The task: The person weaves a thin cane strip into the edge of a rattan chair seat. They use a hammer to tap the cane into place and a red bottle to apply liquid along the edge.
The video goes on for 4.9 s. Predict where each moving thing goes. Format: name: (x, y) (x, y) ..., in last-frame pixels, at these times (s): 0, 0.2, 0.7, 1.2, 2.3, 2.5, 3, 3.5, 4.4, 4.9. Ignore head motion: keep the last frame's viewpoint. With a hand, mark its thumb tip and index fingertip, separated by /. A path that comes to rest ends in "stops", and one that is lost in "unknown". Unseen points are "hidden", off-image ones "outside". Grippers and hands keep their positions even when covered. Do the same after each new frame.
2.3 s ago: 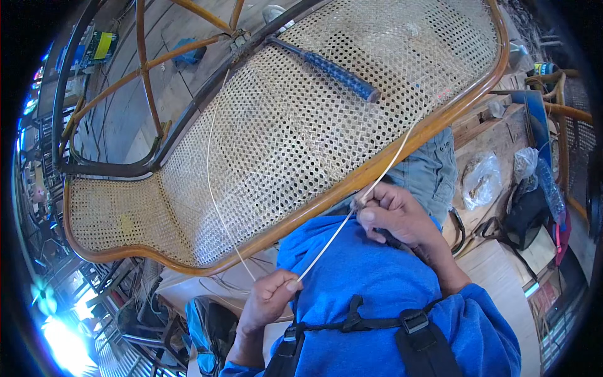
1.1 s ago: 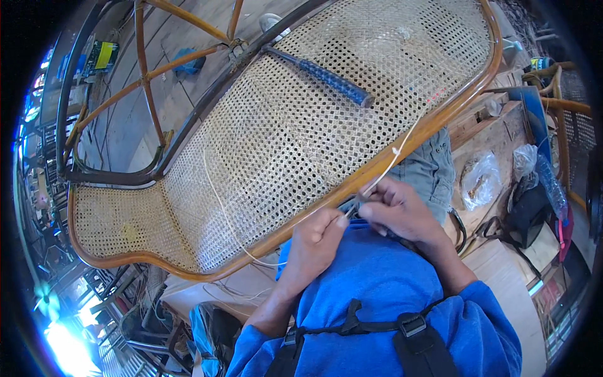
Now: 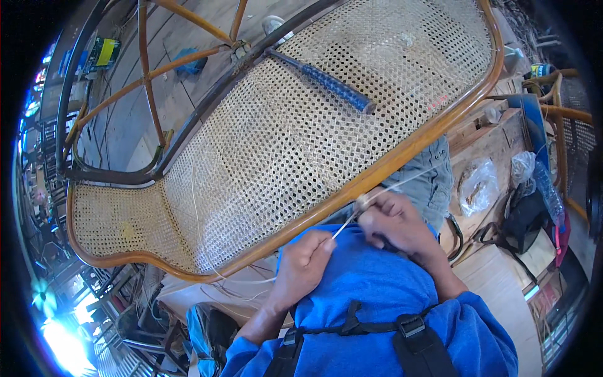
thin cane strip: (236, 280) (238, 286) (236, 278) (244, 300) (314, 232) (351, 190) (376, 198) (370, 165) (248, 106) (211, 92)
dark-handled knife: (375, 231) (396, 227) (360, 246) (385, 238) (515, 182) (472, 186) (423, 180) (398, 186) (509, 155) (508, 167)
left hand: (330, 243)/(331, 244) (316, 256)/(319, 259) (330, 244)/(334, 246) (291, 294)/(292, 293) (306, 242)/(304, 239) (339, 206)/(341, 206) (362, 213)/(366, 213) (371, 174)/(367, 171) (277, 141)/(277, 142) (202, 91)/(202, 96)
right hand: (357, 223)/(354, 218) (377, 203)/(373, 190) (349, 237)/(340, 223) (365, 219)/(357, 212) (522, 152)/(508, 149) (496, 150)/(475, 143) (412, 145)/(411, 152) (386, 151)/(386, 160) (505, 160)/(509, 154) (505, 167)/(509, 165)

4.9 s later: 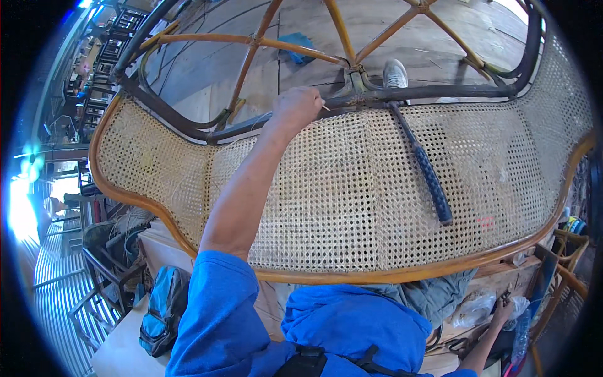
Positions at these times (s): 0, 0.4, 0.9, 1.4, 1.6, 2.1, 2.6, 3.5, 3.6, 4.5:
left hand: (317, 100)/(312, 102) (100, 61)/(100, 49) (326, 143)/(324, 138) (330, 144)/(326, 140) (327, 141)/(323, 137) (339, 147)/(335, 142) (336, 144)/(332, 141) (338, 145)/(334, 141) (338, 144)/(334, 141) (342, 147)/(340, 142)
right hand: (501, 300)/(505, 299) (535, 297)/(537, 295) (522, 294)/(524, 291) (472, 315)/(473, 313) (467, 311)/(470, 308) (466, 310)/(469, 307) (467, 311)/(467, 308) (467, 314)/(470, 309) (466, 314)/(469, 308) (492, 315)/(490, 312)

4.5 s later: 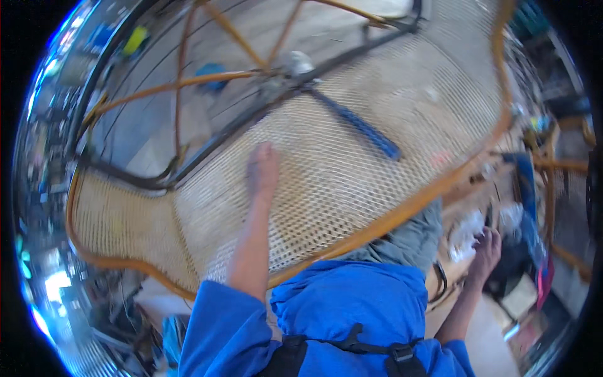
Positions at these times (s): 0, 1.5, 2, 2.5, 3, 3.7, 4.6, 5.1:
thin cane strip: hidden (273, 113) (274, 113) (274, 113) (222, 157) stops
left hand: (270, 149)/(268, 146) (266, 119)/(266, 114) stops
right hand: (487, 231)/(484, 229) (287, 105)/(285, 101) (283, 108)/(281, 105) stops

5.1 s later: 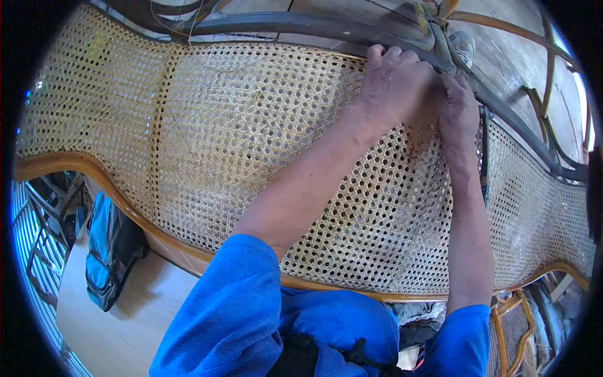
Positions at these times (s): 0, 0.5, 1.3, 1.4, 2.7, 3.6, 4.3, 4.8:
thin cane strip: (306, 46) (311, 51) (316, 50) (315, 51) (332, 60) (324, 52) (313, 50) (314, 50)
hammer with blue handle: (485, 170) (483, 181) (464, 174) (464, 174) (466, 169) (460, 180) (462, 171) (469, 164)
right hand: (442, 87)/(437, 75) (477, 183)/(488, 172) (455, 164)/(456, 166) (455, 162)/(456, 166) (455, 157)/(459, 160) (452, 158)/(452, 167) (449, 161)/(453, 155) (460, 151)/(452, 158)

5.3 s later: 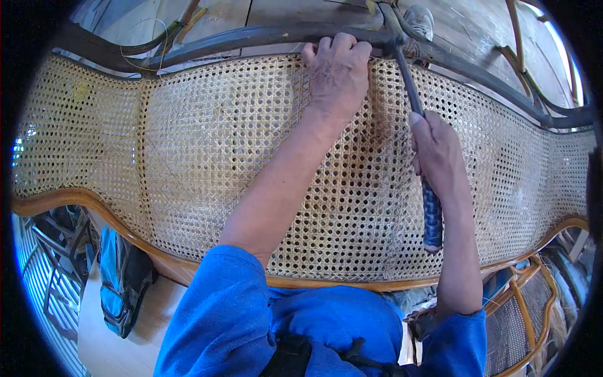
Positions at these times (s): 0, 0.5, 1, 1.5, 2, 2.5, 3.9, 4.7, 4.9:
hammer with blue handle: (423, 139) (454, 129) (426, 140) (427, 132) (424, 131) (427, 144) (424, 136) (450, 148) (450, 148)
left hand: (361, 58)/(367, 50) (367, 59)/(362, 50) (368, 58)/(363, 52) (370, 57)/(363, 52) (367, 58)/(363, 51) (388, 17)/(365, 14) (382, 12)/(365, 13) (352, 17)/(339, 10) (374, 32)/(361, 22)
right hand: (415, 115)/(417, 136) (438, 127)/(441, 131) (413, 130)/(423, 137) (413, 121)/(421, 133) (410, 122)/(421, 134) (418, 135)/(423, 134) (414, 121)/(426, 134) (483, 298)/(483, 297) (441, 302)/(440, 301)

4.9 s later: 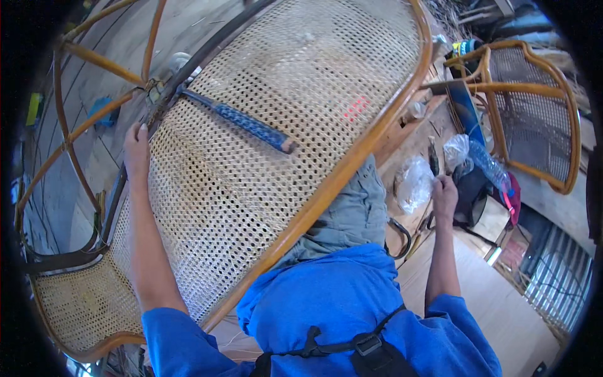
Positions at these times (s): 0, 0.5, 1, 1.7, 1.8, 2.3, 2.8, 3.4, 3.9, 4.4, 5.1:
thin cane strip: (139, 188) (139, 188) (139, 188) (139, 188) (139, 188) (139, 188) (139, 188) (131, 161) (132, 164) (133, 166) (140, 175)
left hand: (143, 126)/(142, 125) (214, 172)/(211, 160) (240, 185)/(240, 173) (352, 189)/(359, 182) (321, 184)/(329, 181) (236, 179)/(243, 184) (150, 155)/(165, 153) (143, 145)/(138, 145) (146, 144)/(142, 145) (146, 144)/(142, 147) (148, 142)/(145, 143)
right hand: (435, 179)/(435, 180) (407, 190)/(408, 188) (408, 190)/(408, 190) (373, 175)/(368, 168) (341, 167)/(336, 161) (239, 170)/(240, 168) (188, 122)/(186, 121) (164, 121)/(161, 119) (163, 124)/(158, 122) stops

